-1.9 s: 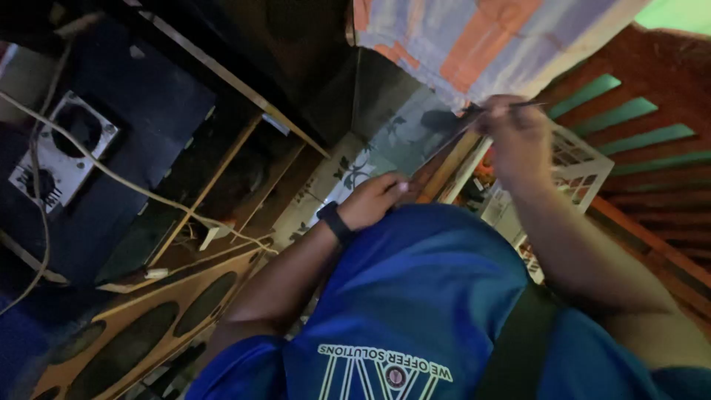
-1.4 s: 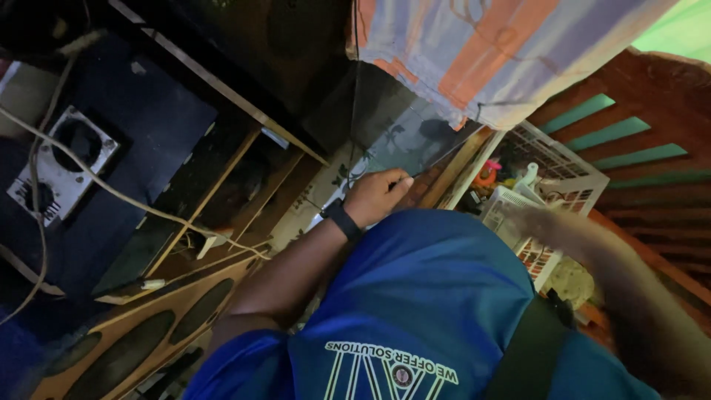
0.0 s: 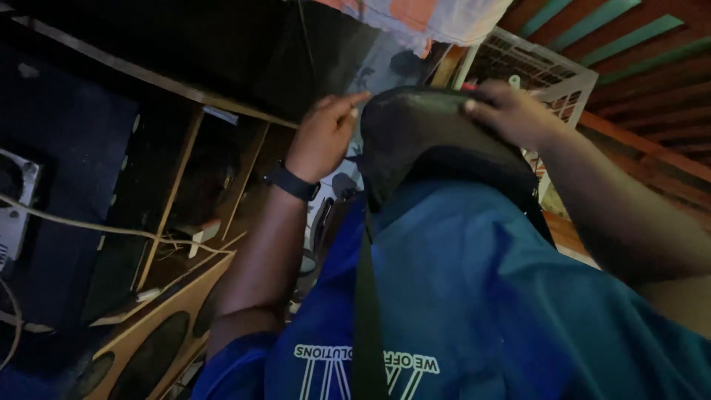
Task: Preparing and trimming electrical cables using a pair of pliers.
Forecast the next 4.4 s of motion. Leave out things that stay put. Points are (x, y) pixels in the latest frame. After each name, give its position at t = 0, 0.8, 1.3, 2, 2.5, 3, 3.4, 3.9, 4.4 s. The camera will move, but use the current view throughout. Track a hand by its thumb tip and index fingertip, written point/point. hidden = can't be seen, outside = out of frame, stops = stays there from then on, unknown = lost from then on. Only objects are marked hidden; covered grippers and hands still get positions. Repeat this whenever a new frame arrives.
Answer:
orange-handled cutting pliers: hidden hidden hidden (473, 163) (513, 184) (514, 171) (561, 134) (446, 129) (460, 144)
thin black cable: (371, 78) (481, 75) (508, 40) (466, 53) (446, 61) (412, 85) (403, 72) (385, 103) hidden
left hand: (355, 113)/(367, 95) (466, 134)/(450, 124) (507, 89)/(475, 81) (472, 100)/(453, 87) (453, 117)/(432, 106) (409, 162)/(409, 150) (450, 166)/(446, 108) (410, 149)/(424, 121) (413, 127)/(419, 79)
right hand: (467, 107)/(468, 105) outside (502, 193)/(491, 156) (489, 188)/(503, 181) (569, 202)/(560, 199) (563, 165)/(554, 177) (636, 135)/(579, 152) (502, 180)/(469, 180) (459, 188)/(459, 184)

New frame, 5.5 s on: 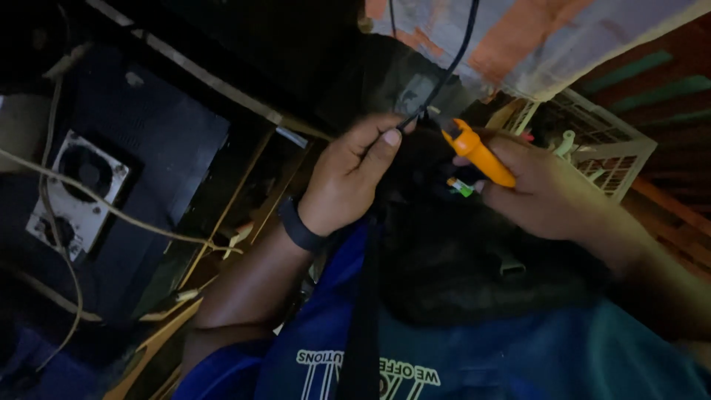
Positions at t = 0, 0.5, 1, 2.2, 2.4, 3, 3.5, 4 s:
orange-handled cutting pliers: (469, 144) (453, 151) (458, 146) (463, 143) (460, 124) (424, 139) (442, 131) (449, 150)
thin black cable: (414, 116) (414, 123) (425, 121) (433, 120) (450, 76) (398, 109) (394, 100) (391, 114)
left hand: (396, 136)/(410, 124) (402, 140)/(415, 146) (413, 139)/(424, 140) (415, 140)/(432, 138) (411, 122)/(425, 121) (391, 126)/(394, 132) (387, 122)/(394, 121) (397, 139)/(396, 146)
right hand: (476, 192)/(462, 155) (467, 194)/(453, 157) (465, 185)/(446, 158) (470, 180)/(467, 134) (458, 157)/(463, 114) (427, 166)/(438, 153) (437, 160)/(436, 127) (470, 180)/(460, 144)

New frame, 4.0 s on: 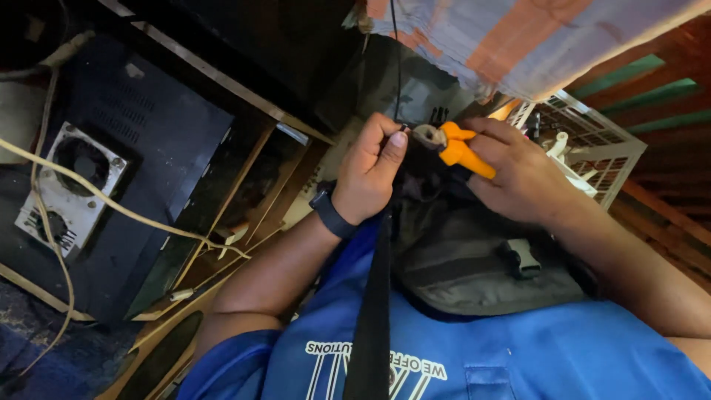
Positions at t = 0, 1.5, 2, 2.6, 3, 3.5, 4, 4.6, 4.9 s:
orange-handled cutting pliers: (454, 148) (455, 151) (458, 155) (467, 164) (469, 152) (473, 156) (477, 145) (468, 137) (466, 143)
thin black cable: (398, 111) (401, 112) (399, 114) (395, 102) (408, 112) (411, 112) (413, 106) (403, 99) (387, 108)
left hand: (403, 136)/(402, 144) (410, 142)/(412, 138) (413, 147)/(411, 143) (420, 163)/(419, 154) (423, 159)/(419, 145) (425, 164)/(420, 148) (420, 165)/(420, 152) (421, 135)/(420, 108) (405, 119)/(416, 119)
right hand: (475, 178)/(466, 142) (471, 188)/(457, 149) (475, 186)/(466, 156) (491, 194)/(475, 190) (491, 189)/(467, 174) (493, 191)/(474, 180) (493, 182)/(474, 163) (482, 175)/(464, 156) (485, 178)/(470, 164)

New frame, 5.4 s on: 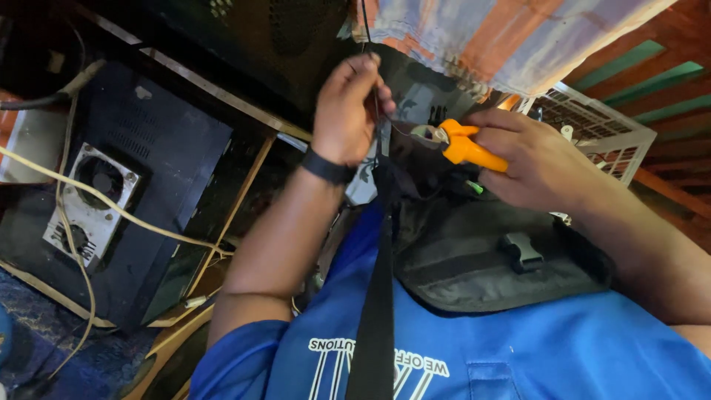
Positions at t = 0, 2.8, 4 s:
orange-handled cutting pliers: (461, 144) (440, 55) (501, 45)
thin black cable: (372, 78) (426, 20) (427, 38)
right hand: (483, 176)/(472, 143) (427, 82)/(432, 62) (461, 93)/(473, 75)

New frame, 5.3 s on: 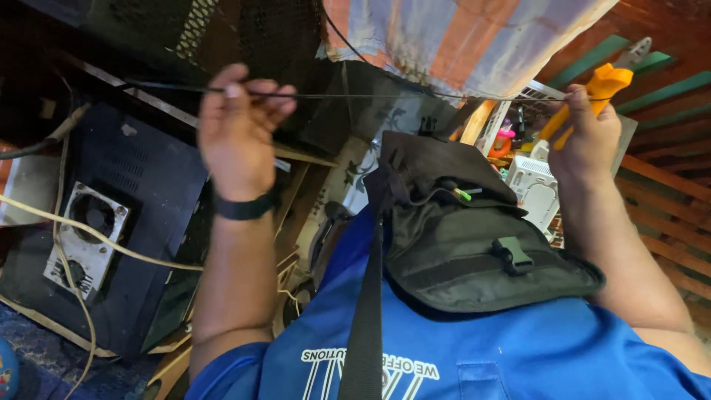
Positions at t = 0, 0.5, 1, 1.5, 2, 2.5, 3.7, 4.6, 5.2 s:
orange-handled cutting pliers: (600, 89) (615, 100) (617, 104) (601, 113) (667, 183) (410, 96) (459, 81) (611, 28) (511, 128)
thin black cable: (278, 94) (173, 85) (263, 151) (362, 61) (381, 78) (375, 83) (347, 123) (308, 129) (364, 31)
left hand: (231, 86)/(240, 69) (108, 71)/(117, 56) (234, 141)/(243, 131) (359, 102)/(356, 83) (387, 85)/(391, 79) (385, 91)/(391, 85) (335, 142)/(338, 137) (288, 151)/(289, 147) (362, 34)/(386, 7)
right hand: (578, 92)/(576, 90) (600, 95)/(596, 101) (610, 93)/(597, 101) (601, 103)/(584, 111) (639, 161)/(632, 163) (410, 119)/(414, 100) (445, 104)/(446, 96) (591, 61)/(582, 59) (497, 153)/(497, 148)

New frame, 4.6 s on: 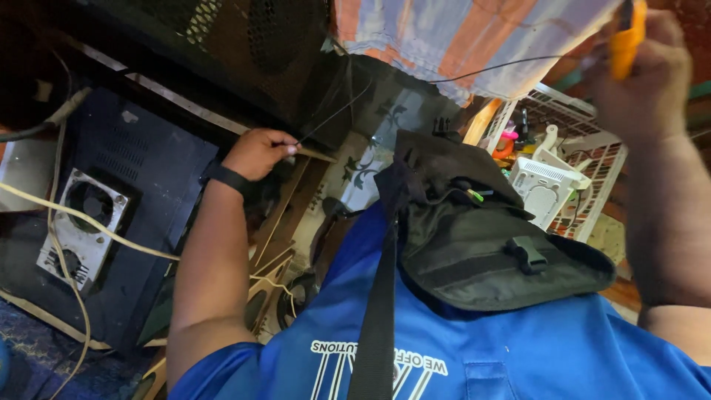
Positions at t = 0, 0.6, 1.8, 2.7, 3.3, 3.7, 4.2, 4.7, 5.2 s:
orange-handled cutting pliers: (627, 39) (522, 134) (684, 93) (486, 130) (437, 56) (432, 52) (435, 54) (441, 61) (523, 75)
thin black cable: (317, 128) (380, 32) (330, 39) (389, 13) (395, 42) (402, 38) (410, 38) (407, 64) hidden
left hand: (295, 149)/(297, 145) (379, 34)/(404, 8) (303, 64)/(306, 64) (399, 29)/(404, 11) (397, 67)/(407, 57) (402, 71)/(415, 64) (404, 70)/(414, 68) (410, 70)/(419, 65) (265, 29)/(272, 20)
right hand: (605, 70)/(596, 68) (507, 159)/(507, 154) (594, 137)/(593, 120) (484, 151)/(480, 132) (462, 84)/(439, 55) (441, 77)/(442, 59) (445, 78)/(451, 43) (454, 89)/(448, 72) (513, 112)/(506, 86)

